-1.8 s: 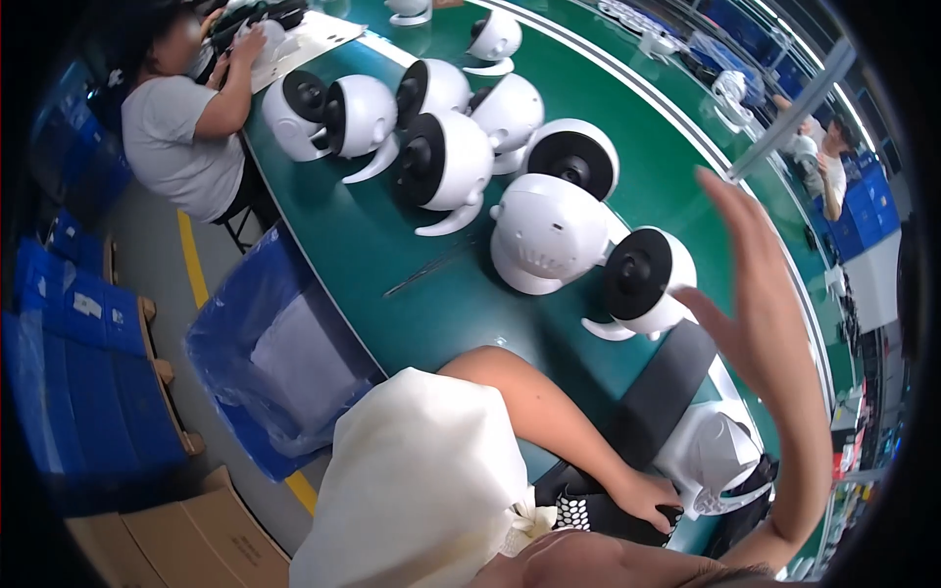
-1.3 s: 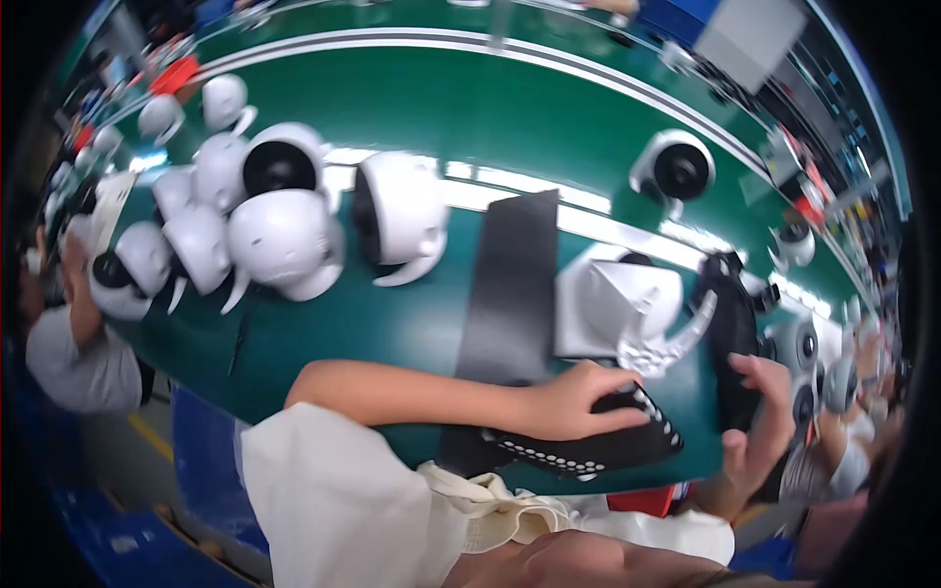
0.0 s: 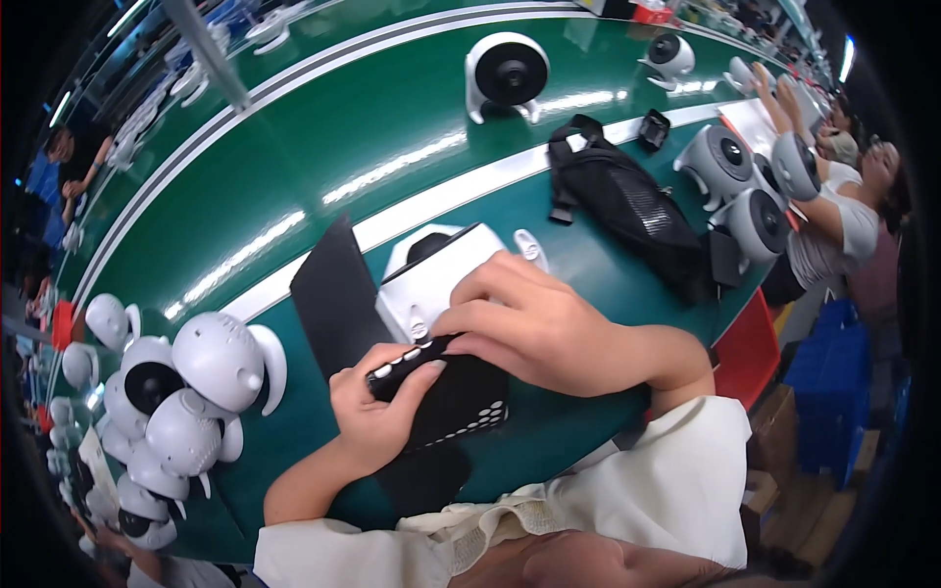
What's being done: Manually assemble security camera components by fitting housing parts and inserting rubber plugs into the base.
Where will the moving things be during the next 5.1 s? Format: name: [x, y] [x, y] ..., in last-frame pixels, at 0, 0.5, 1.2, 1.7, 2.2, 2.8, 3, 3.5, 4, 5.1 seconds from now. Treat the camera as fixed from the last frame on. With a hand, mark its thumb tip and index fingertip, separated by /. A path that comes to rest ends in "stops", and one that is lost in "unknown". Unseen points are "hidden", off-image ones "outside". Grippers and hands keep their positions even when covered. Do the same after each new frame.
black sheet of adhesive rubber pads: [448, 394] [432, 402] [474, 395] [474, 395] [469, 395] [466, 394] [477, 395] stops
small round black rubber pad: hidden hidden [406, 295] [400, 306] [416, 338] [473, 295] [491, 282] [530, 252] stops
left hand: [433, 369]/[421, 358] [434, 380]/[421, 366] [473, 391]/[451, 368] [472, 391]/[452, 370] [470, 391]/[460, 366] [463, 388]/[453, 365] [468, 391]/[451, 377] [462, 393]/[442, 379] stops
right hand: [467, 356]/[456, 332] [500, 360]/[491, 343] [459, 329]/[419, 286] [452, 333]/[415, 296] [463, 345]/[428, 325] [501, 400]/[438, 301] [551, 313]/[522, 209] [554, 254]/[543, 245] [549, 253]/[540, 246] [540, 248]/[504, 256]

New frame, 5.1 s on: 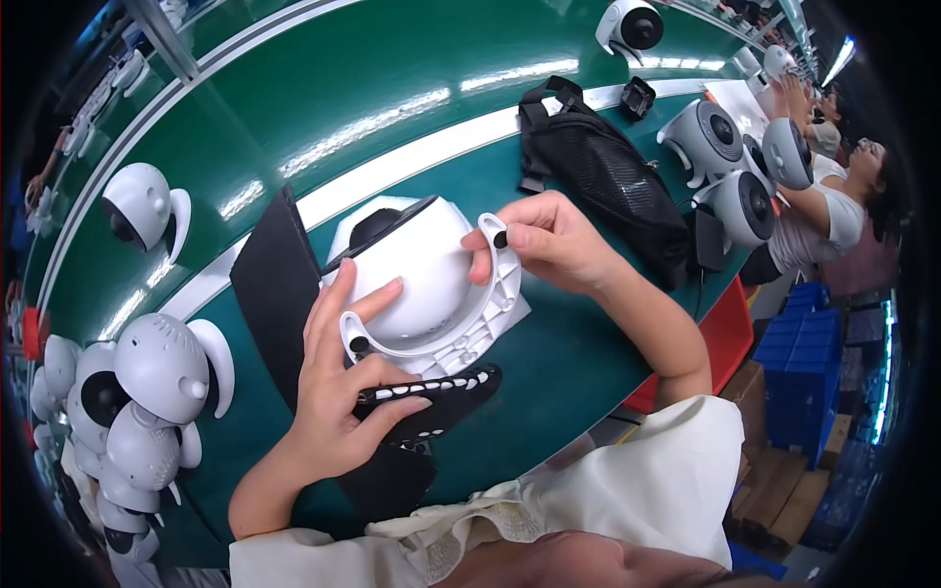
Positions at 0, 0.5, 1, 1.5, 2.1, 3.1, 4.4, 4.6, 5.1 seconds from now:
white security camera with crescent base: [421, 282] [421, 283] [405, 279] [409, 282] [415, 284] [403, 312] stops
black sheet of adhesive rubber pads: [435, 406] [438, 404] [437, 402] [437, 411] [418, 395] [352, 403] [325, 407] [326, 400] [342, 391]
small round black rubber pad: [359, 345] [359, 345] [368, 341] [322, 323] stops
small round black rubber pad: [500, 240] [467, 198] stops
left hand: [422, 404]/[404, 388] [423, 403]/[405, 386] [431, 402]/[414, 380] [434, 400]/[413, 381] [405, 388]/[387, 374] [341, 370]/[309, 331] [302, 359]/[295, 362] [295, 347]/[294, 356] [300, 321]/[306, 337]
right hand: [516, 231]/[469, 239] [536, 188]/[473, 217] [394, 339]/[334, 300] [401, 316]/[352, 263] [506, 281]/[486, 274] [380, 387]/[362, 321] [365, 361]/[334, 307] [357, 347]/[329, 304] [368, 316]/[314, 304]

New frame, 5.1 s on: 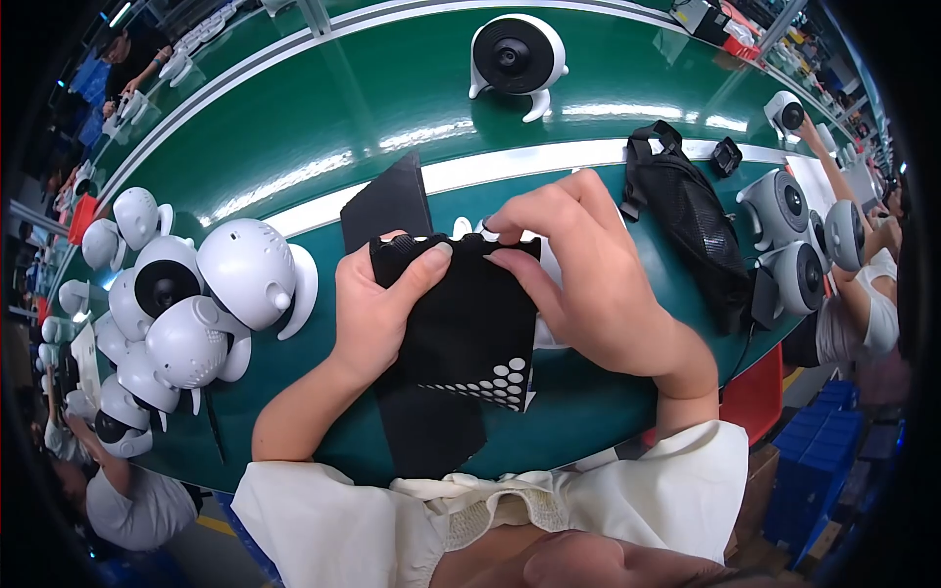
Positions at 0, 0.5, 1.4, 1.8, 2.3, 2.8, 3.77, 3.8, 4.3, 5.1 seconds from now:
black sheet of adhesive rubber pads: [468, 318] [423, 348] [418, 337] [419, 337] [424, 334] [426, 331] [423, 328] [423, 328] [422, 331] [430, 326]
small round black rubber pad: hidden hidden [514, 330] [514, 331] [517, 336] [520, 321] [525, 317] stops
small round black rubber pad: [490, 228] [509, 221] [477, 275] [484, 289] [496, 318] [476, 274] [530, 335] [528, 335] [564, 273] [580, 284]
left hand: [441, 251]/[437, 268] [412, 283]/[419, 290] [421, 269]/[454, 273] [422, 271]/[456, 272] [428, 270]/[450, 275] [427, 264]/[446, 272] [425, 264]/[462, 263] [424, 263]/[461, 263] [426, 265]/[462, 265] [430, 263]/[447, 272]
right hand: [513, 258]/[499, 220] [547, 296]/[527, 215] [530, 320]/[490, 268] [528, 322]/[498, 281] [526, 324]/[509, 304] [533, 336]/[491, 272] [552, 353]/[524, 334] [550, 354]/[525, 337] [569, 335]/[553, 295] [598, 279]/[599, 279]

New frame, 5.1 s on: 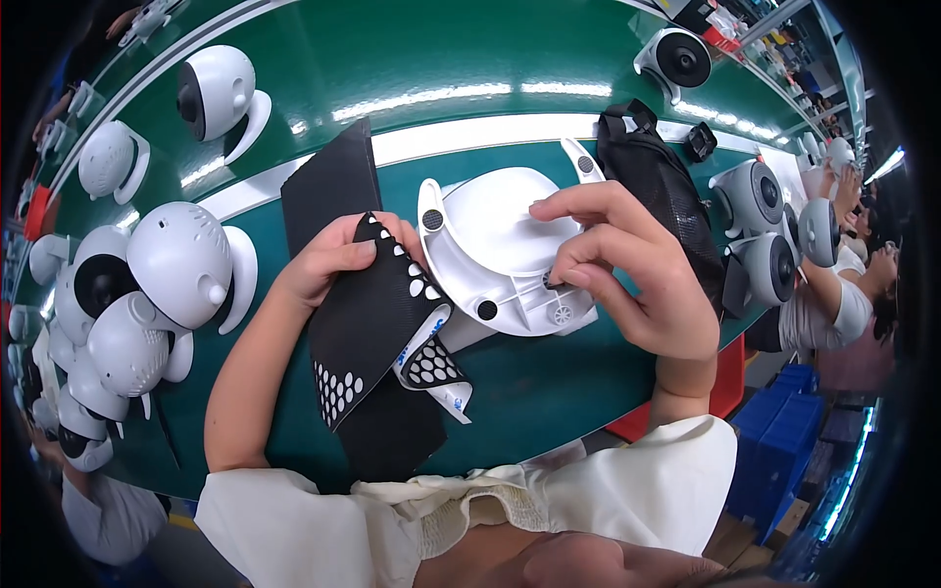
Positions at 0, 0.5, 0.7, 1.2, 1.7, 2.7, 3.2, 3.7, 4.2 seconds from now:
right hand: [572, 274]/[573, 275] [563, 269]/[568, 268] [568, 274]/[575, 269] [564, 276]/[572, 270] [568, 283]/[573, 277] [570, 310]/[616, 187] [551, 336]/[570, 275] [544, 337]/[578, 279] [554, 312]/[544, 311]

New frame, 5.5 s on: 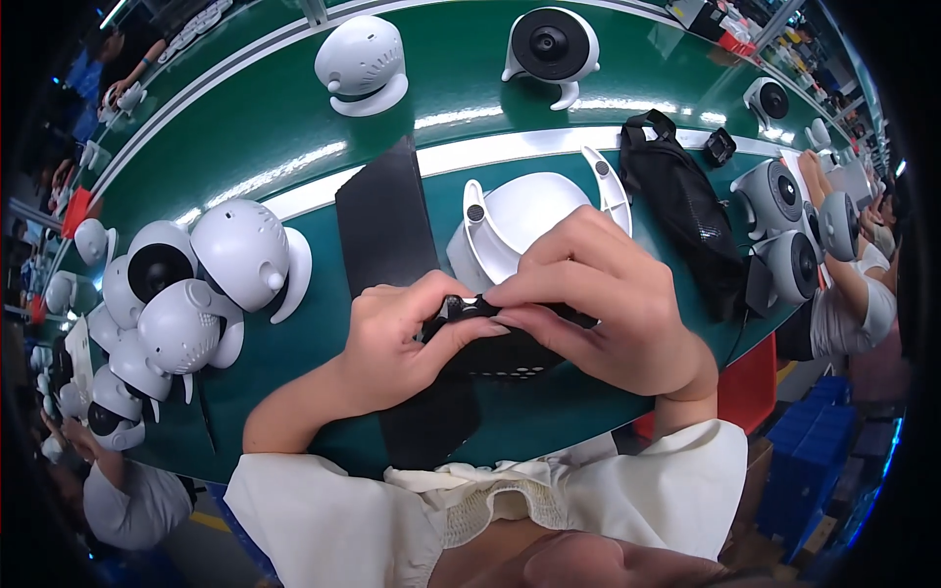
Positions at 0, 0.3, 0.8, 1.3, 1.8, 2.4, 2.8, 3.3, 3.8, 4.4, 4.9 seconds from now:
white security camera with crescent base: [538, 232] [538, 232] [538, 232] [538, 232] [536, 232] [532, 228] [537, 233] [536, 224] [539, 215] stops
black sheet of adhesive rubber pads: [497, 341] [497, 345] [496, 351] [492, 353] [522, 376] [525, 388] [524, 386] [517, 372] [525, 368] [525, 357] [526, 356]
white security camera with black face: [360, 63] [360, 63] [360, 63] [360, 63] [360, 63] [463, 39] [500, 41] [604, 114] [615, 132] stops
left hand: [489, 327]/[471, 303] [504, 341]/[484, 314] [500, 339]/[481, 319] [498, 364]/[486, 339] [502, 398]/[478, 357] [519, 398]/[488, 363] [519, 397]/[491, 361] [510, 392]/[485, 359] [486, 400]/[468, 358] [489, 378]/[535, 314] [488, 377]/[522, 320]
right hand: [519, 325]/[511, 290] [529, 335]/[516, 308] [529, 339]/[511, 298] [539, 351]/[535, 329] [479, 67]/outside [472, 32]/outside [493, 14]/outside [619, 108]/[640, 49] [650, 243]/[684, 146] [613, 296]/[607, 204] [606, 290]/[602, 207]

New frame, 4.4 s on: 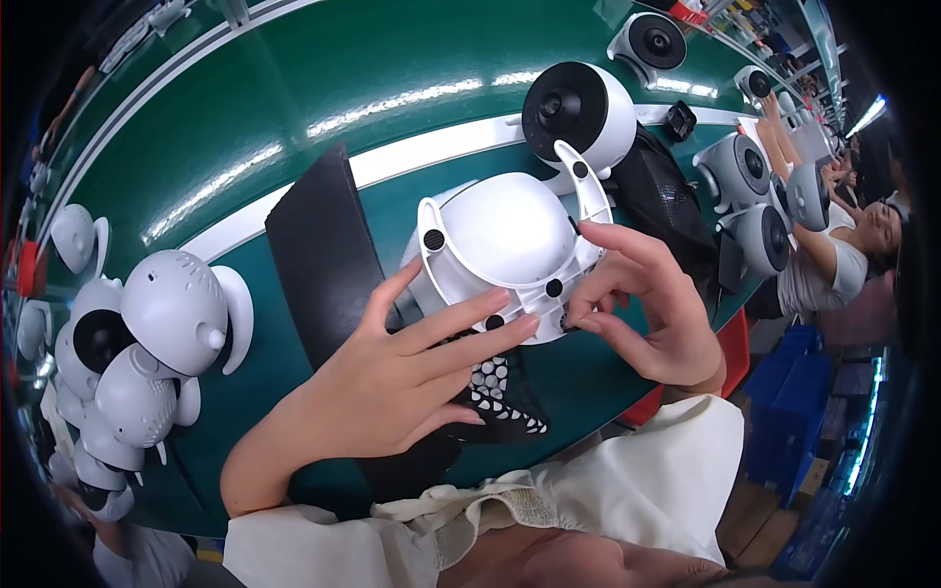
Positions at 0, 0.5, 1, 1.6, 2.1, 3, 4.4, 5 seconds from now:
white security camera with crescent base: [509, 247] [508, 245] [511, 247] [511, 247] [516, 248] [510, 249] [529, 246] [532, 238]
black sheet of adhesive rubber pads: [497, 400] [498, 397] [501, 392] [505, 391] [508, 390] [504, 396] [481, 417] [488, 421]
small round black rubber pad: [576, 226] [571, 236] [590, 280] [662, 262] [639, 264] [602, 267] hidden hidden
left hand: [461, 423]/[504, 353] [460, 422]/[489, 360] [466, 417]/[514, 345] [463, 419]/[514, 345] [461, 420]/[488, 365] [457, 420]/[446, 384] [484, 410]/[494, 373] [502, 415]/[479, 383]
right hand: [590, 323]/[584, 225] [582, 317]/[580, 233] [579, 326]/[570, 283] [577, 322]/[632, 261] [575, 352]/[596, 381] [608, 263]/[613, 255] [612, 275]/[613, 256] [636, 233]/[607, 210]

